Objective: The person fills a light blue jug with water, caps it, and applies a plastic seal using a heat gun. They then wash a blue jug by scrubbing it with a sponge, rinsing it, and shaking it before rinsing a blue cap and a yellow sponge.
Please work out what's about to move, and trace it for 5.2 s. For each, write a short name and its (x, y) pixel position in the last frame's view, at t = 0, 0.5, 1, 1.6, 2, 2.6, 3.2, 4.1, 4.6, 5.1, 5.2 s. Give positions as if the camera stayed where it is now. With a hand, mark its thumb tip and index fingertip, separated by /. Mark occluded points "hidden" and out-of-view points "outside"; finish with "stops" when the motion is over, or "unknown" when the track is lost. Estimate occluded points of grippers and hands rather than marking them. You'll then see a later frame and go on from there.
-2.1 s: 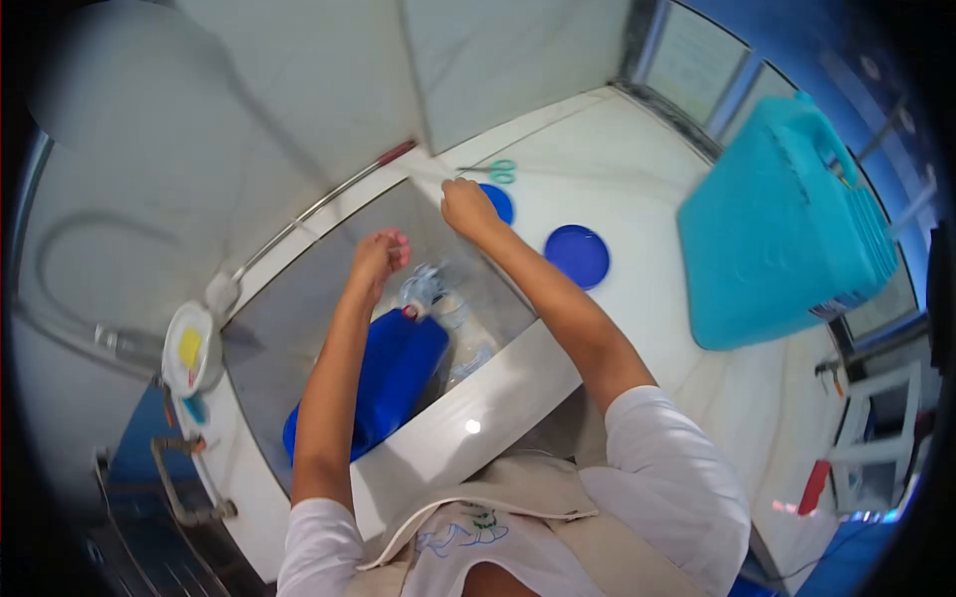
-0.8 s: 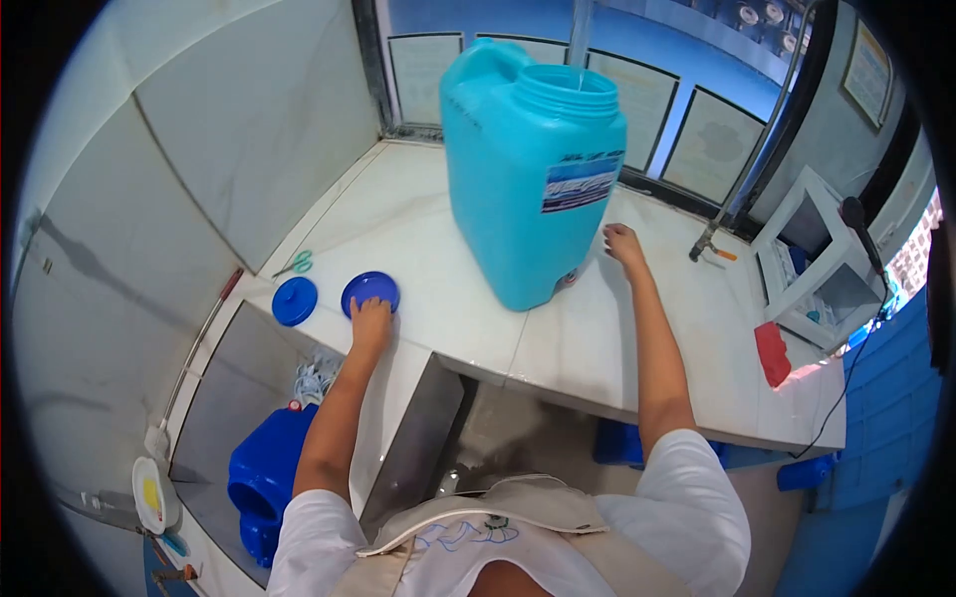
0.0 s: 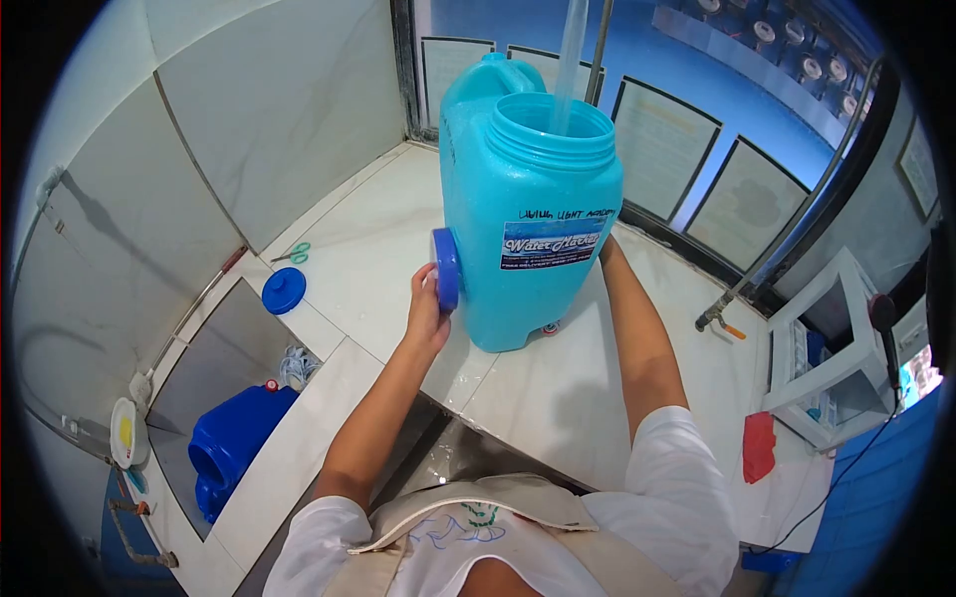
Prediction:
large purple-blue cap: (445, 270) (422, 237) (434, 108) (476, 83) (509, 73) (506, 72) (508, 73) (587, 133) (562, 126) (556, 124) (567, 128)
left hand: (430, 270)/(434, 265) (396, 210)/(419, 210) (404, 67)/(437, 76) (435, 43)/(463, 56) (481, 43)/(471, 56) (475, 35)/(471, 58) (471, 39)/(469, 55) (595, 130)/(567, 112) (503, 84)/(479, 76) (502, 83)/(498, 83) (547, 106)/(526, 106)

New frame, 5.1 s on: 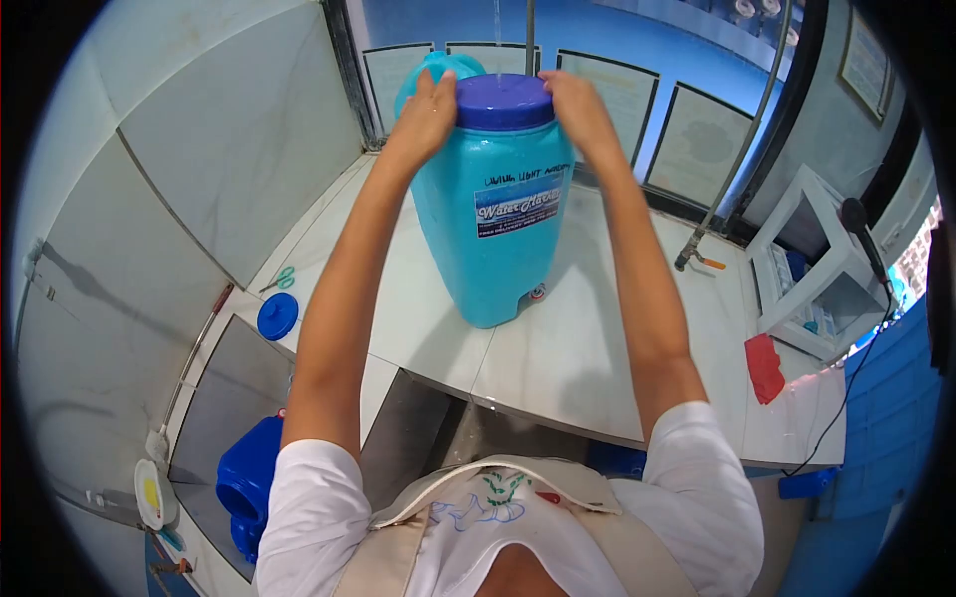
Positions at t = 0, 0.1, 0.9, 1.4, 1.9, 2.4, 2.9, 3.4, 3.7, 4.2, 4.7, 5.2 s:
light blue jug: (491, 200) (491, 200) (481, 191) (485, 193) (597, 257) (783, 351) (731, 327) (801, 362) stops
large purple-blue cap: (502, 100) (512, 102) (869, 327) stops
large printed plastic seal band: hidden hidden hidden hidden hidden hidden hidden (796, 274) (793, 273) (817, 271) (855, 339) (846, 345)
left hand: (449, 74)/(444, 76) (491, 84)/(474, 90) (471, 38)/(472, 43) (420, 178)/(429, 176) (454, 300)/(468, 283) (674, 317)/(671, 305) (667, 293)/(662, 285) (703, 443)/(697, 436) (753, 464)/(756, 456) (828, 382)/(830, 376) (859, 339)/(855, 331) (849, 336)/(845, 337)
right hand: (547, 77)/(538, 75) (522, 72)/(499, 76) (567, 230)/(550, 232) (558, 259)/(538, 265) (660, 292)/(626, 296) (788, 394)/(763, 386) (802, 376)/(800, 368) (792, 296)/(793, 286) (791, 291)/(790, 288) (826, 278)/(824, 274) (857, 345)/(857, 336) (853, 343)/(849, 335)

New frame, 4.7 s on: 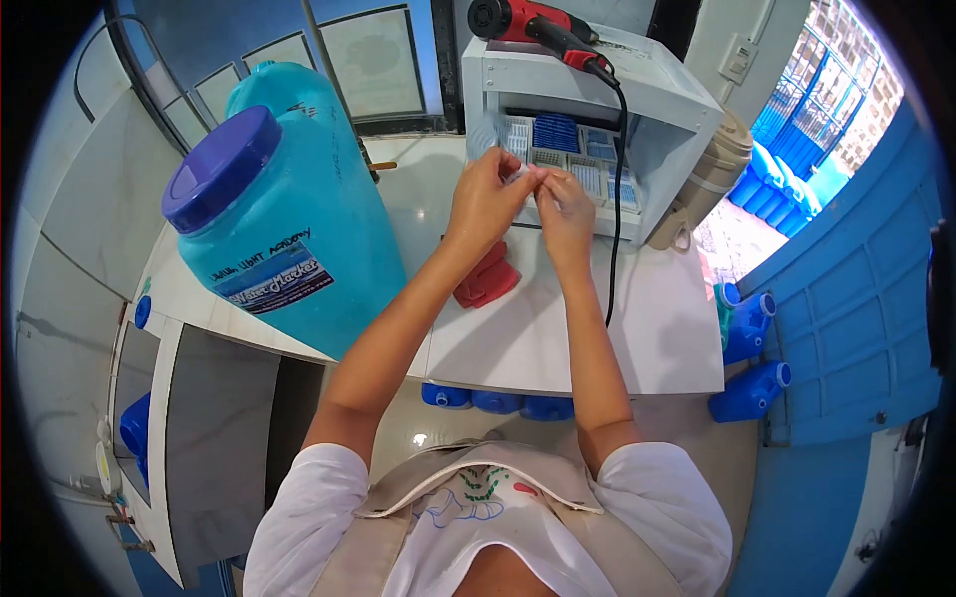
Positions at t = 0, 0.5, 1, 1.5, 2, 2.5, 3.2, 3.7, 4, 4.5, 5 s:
large printed plastic seal band: (523, 175) (511, 190) (470, 183) (493, 189) (266, 142) (211, 176) (228, 176) (229, 181) (230, 181) (220, 190) (223, 187)
large printed plastic seal band: hidden (500, 158) (537, 126) hidden hidden hidden hidden hidden hidden hidden hidden
red and black heat gun: (526, 24) (526, 24) (526, 24) (526, 24) (526, 24) (526, 24) (526, 24) (526, 24) (501, 19) (537, 3) (630, 106)
left hand: (525, 170)/(517, 162) (503, 174)/(509, 180) (459, 169)/(451, 173) (490, 184)/(488, 185) (171, 232)/(184, 162) (151, 211)/(156, 190) (147, 216)/(146, 187) (130, 196)/(152, 175) (128, 182)/(152, 163) (147, 232)/(142, 193) (198, 236)/(173, 200)
right hand: (537, 183)/(534, 169) (526, 183)/(521, 174) (529, 132)/(539, 128) (521, 154)/(522, 144) (417, 140)/(355, 102) (245, 149)/(234, 109) (233, 105)/(227, 81) (221, 70)/(246, 62) (456, 6)/outside (545, 25)/(559, 16) (605, 219)/(576, 184)

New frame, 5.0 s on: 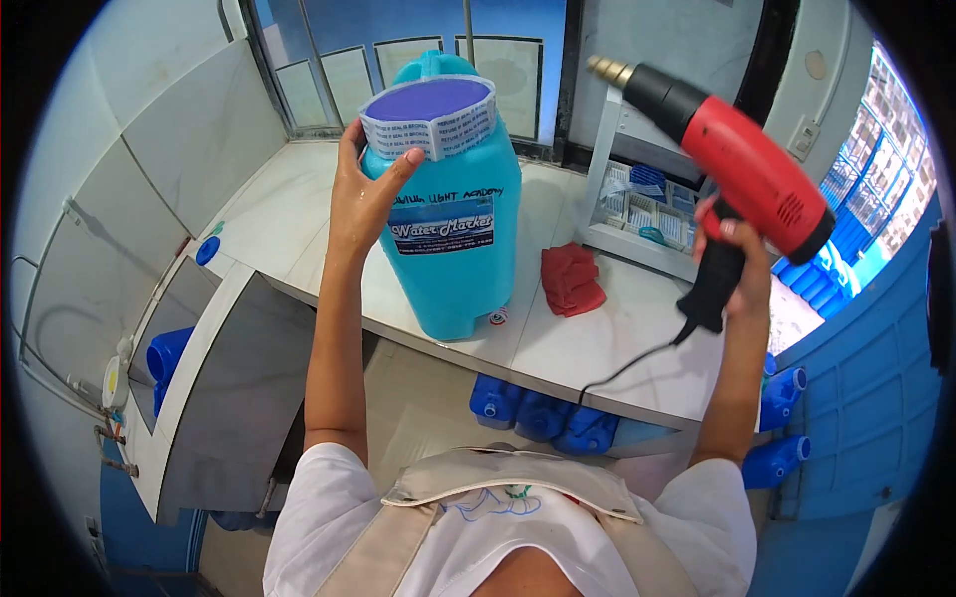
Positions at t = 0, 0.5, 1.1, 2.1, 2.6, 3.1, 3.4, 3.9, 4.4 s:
red and black heat gun: (732, 164) (702, 186) (648, 42) (707, 73) (706, 99) (681, 268) (509, 368) (314, 295) (645, 326)
left hand: (424, 151)/(363, 124) (416, 153)/(360, 126) (416, 157)/(360, 128) (412, 169)/(364, 143) (414, 168)/(365, 143) (322, 174)/(316, 146) (270, 201)/(276, 173) (234, 210)/(265, 187) (334, 100)/(391, 101)
right hand: (727, 223)/(707, 203) (710, 269)/(680, 256) (655, 79)/(640, 101) (767, 189)/(709, 189) (741, 160)/(706, 168) (656, 369)/(637, 321) (440, 456)/(453, 413) (271, 370)/(293, 326) (561, 448)/(568, 394)

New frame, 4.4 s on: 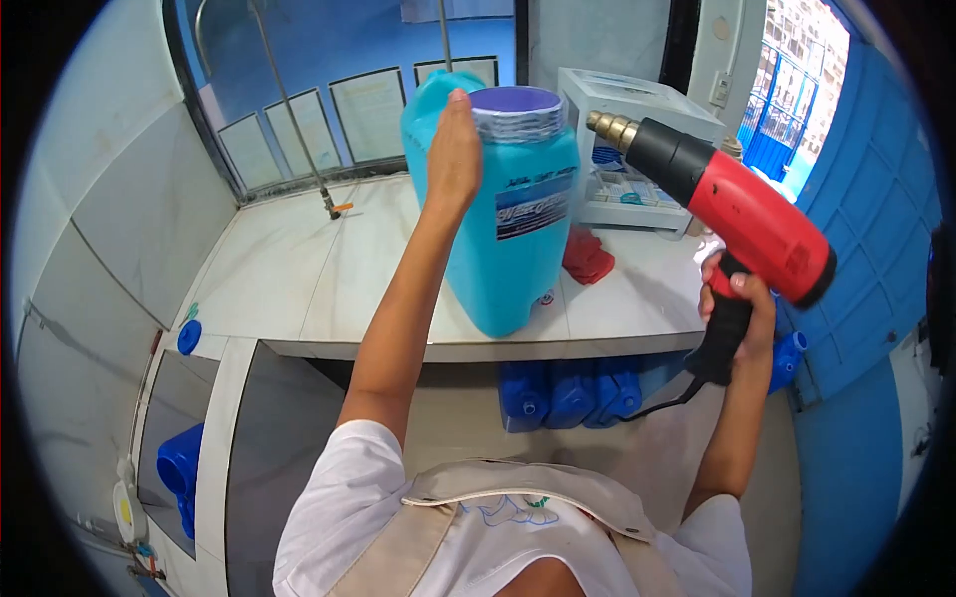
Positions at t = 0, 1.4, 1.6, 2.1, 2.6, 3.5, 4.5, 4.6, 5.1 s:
light blue jug: (500, 201) (500, 201) (500, 201) (500, 201) (499, 195) (477, 174) (509, 190) stops
red and black heat gun: (732, 209) (691, 58) (673, 60) (637, 86) stops
left hand: (456, 91)/(474, 102) (559, 60)/(510, 62) (566, 106)/(522, 89) (558, 109)/(536, 93) (556, 220)/(493, 214) (383, 162)/(390, 158) (648, 206)/(656, 195) (642, 202)/(651, 194) (645, 153)/(637, 157)
right hand: (739, 277)/(714, 261) (710, 84)/(695, 86) (687, 86)/(685, 84) (651, 94)/(642, 80) (467, 83)/(448, 96) (526, 189)/(563, 159) (634, 168)/(632, 167) (635, 166)/(634, 168) (648, 164)/(647, 141)

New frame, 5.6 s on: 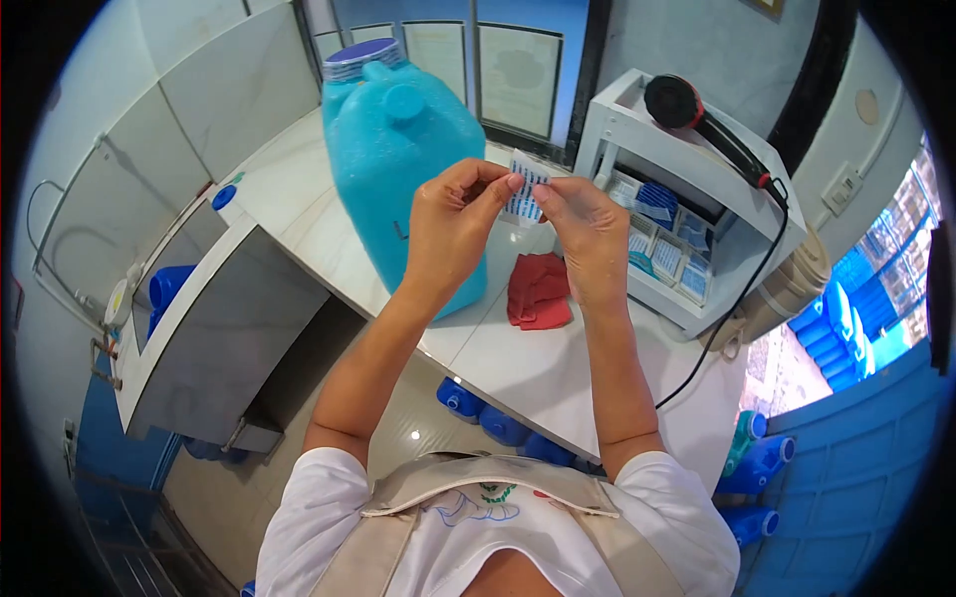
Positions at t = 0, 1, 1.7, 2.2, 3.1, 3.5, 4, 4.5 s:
small printed plastic seal band: (527, 190) (403, 107) (407, 102) (417, 109) (402, 103) stops
red and black heat gun: (692, 113) (692, 113) (682, 102) (784, 111) (649, 218) (626, 195) (620, 194) (629, 187)
left hand: (515, 184)/(513, 188) (400, 97)/(396, 90) (413, 80)/(405, 82) (427, 87)/(422, 85) (419, 127)/(371, 60) (409, 130)/(342, 82) (403, 136)/(331, 100) (353, 149)/(314, 105)
right hand: (540, 188)/(534, 184) (623, 70)/(638, 25) (695, 130)/(706, 119) (773, 150)/(759, 141) (641, 297)/(611, 270) (619, 278)/(593, 258) (616, 288)/(590, 250) (625, 271)/(589, 239)

